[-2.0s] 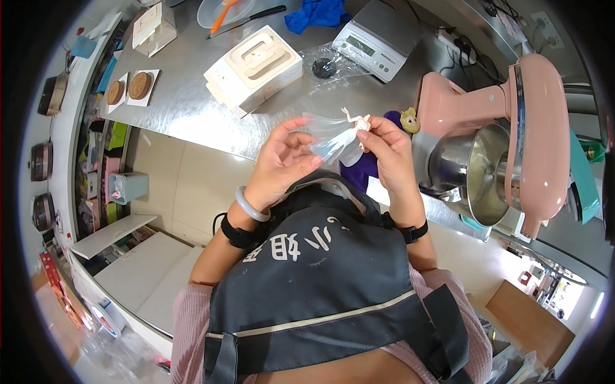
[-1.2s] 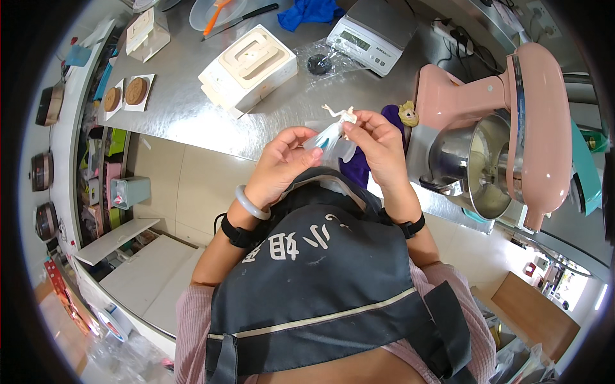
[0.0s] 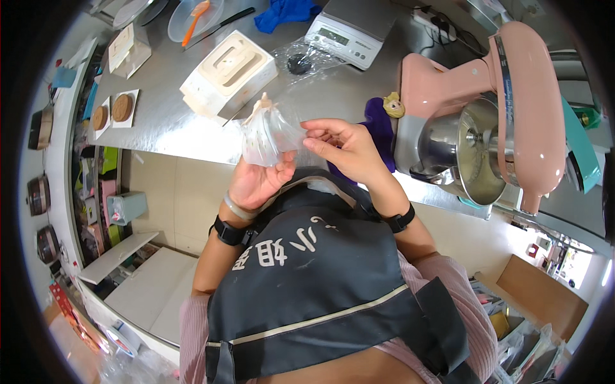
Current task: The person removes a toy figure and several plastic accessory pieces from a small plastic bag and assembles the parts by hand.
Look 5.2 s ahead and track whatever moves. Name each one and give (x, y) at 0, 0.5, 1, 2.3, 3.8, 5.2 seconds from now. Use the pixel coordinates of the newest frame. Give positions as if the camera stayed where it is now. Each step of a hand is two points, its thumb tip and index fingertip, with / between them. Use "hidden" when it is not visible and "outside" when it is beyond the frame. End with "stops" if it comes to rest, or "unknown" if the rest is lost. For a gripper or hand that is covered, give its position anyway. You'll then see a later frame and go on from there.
doll body in white dress with clear cape: (263, 132) (290, 137) (282, 134) (238, 167) (252, 184) (284, 60)
blonde doll head: (394, 105) (383, 103) (364, 102) (295, 155) (303, 169) (328, 13)
left hand: (247, 135)/(283, 132) (275, 150)/(284, 133) (264, 143)/(273, 129) (246, 174)/(226, 151) (263, 199)/(244, 171) (252, 78)/(249, 57)
right hand: (311, 143)/(307, 126) (376, 110)/(389, 97) (351, 111)/(364, 98) (295, 183)/(298, 129) (301, 190)/(301, 145) (280, 86)/(288, 57)

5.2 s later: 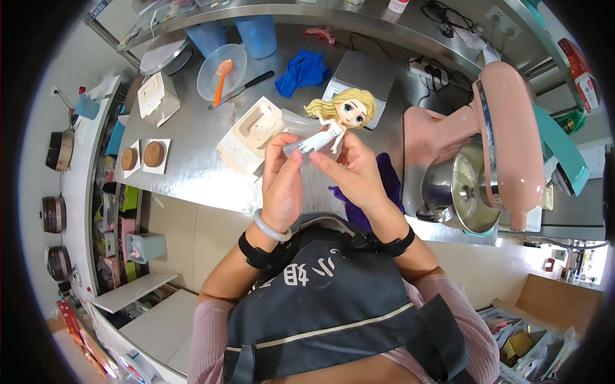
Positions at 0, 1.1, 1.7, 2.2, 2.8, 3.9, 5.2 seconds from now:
doll body in white dress with clear cape: (317, 139) (328, 154) (324, 163) (335, 165) (354, 164) (351, 165) (349, 165)
blonde doll head: (350, 108) (330, 107) (312, 122) (339, 106) (352, 109) (354, 136) (346, 142)
left hand: (296, 154)/(290, 135) (327, 184)/(300, 148) (340, 187)/(298, 160) (339, 189)/(321, 166) (321, 191)/(319, 175) (296, 247)/(295, 243) (267, 286)/(271, 281)
right hand: (316, 160)/(319, 135) (328, 187)/(331, 148) (334, 190)/(345, 150) (341, 179)/(346, 153) (378, 163)/(357, 151) (353, 172)/(354, 163) (374, 190)/(378, 184)

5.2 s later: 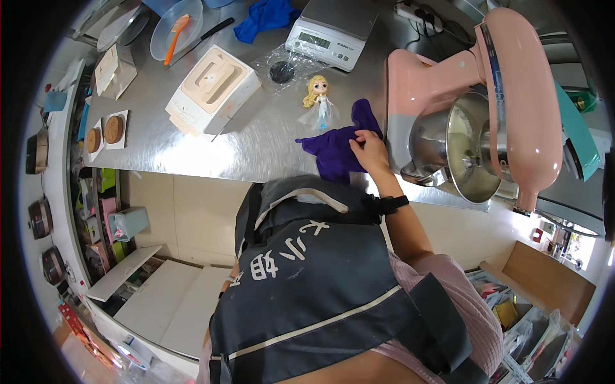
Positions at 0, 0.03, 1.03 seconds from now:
left hand: (239, 253)/(244, 246) (239, 253)/(244, 246) (246, 216)/(243, 204)

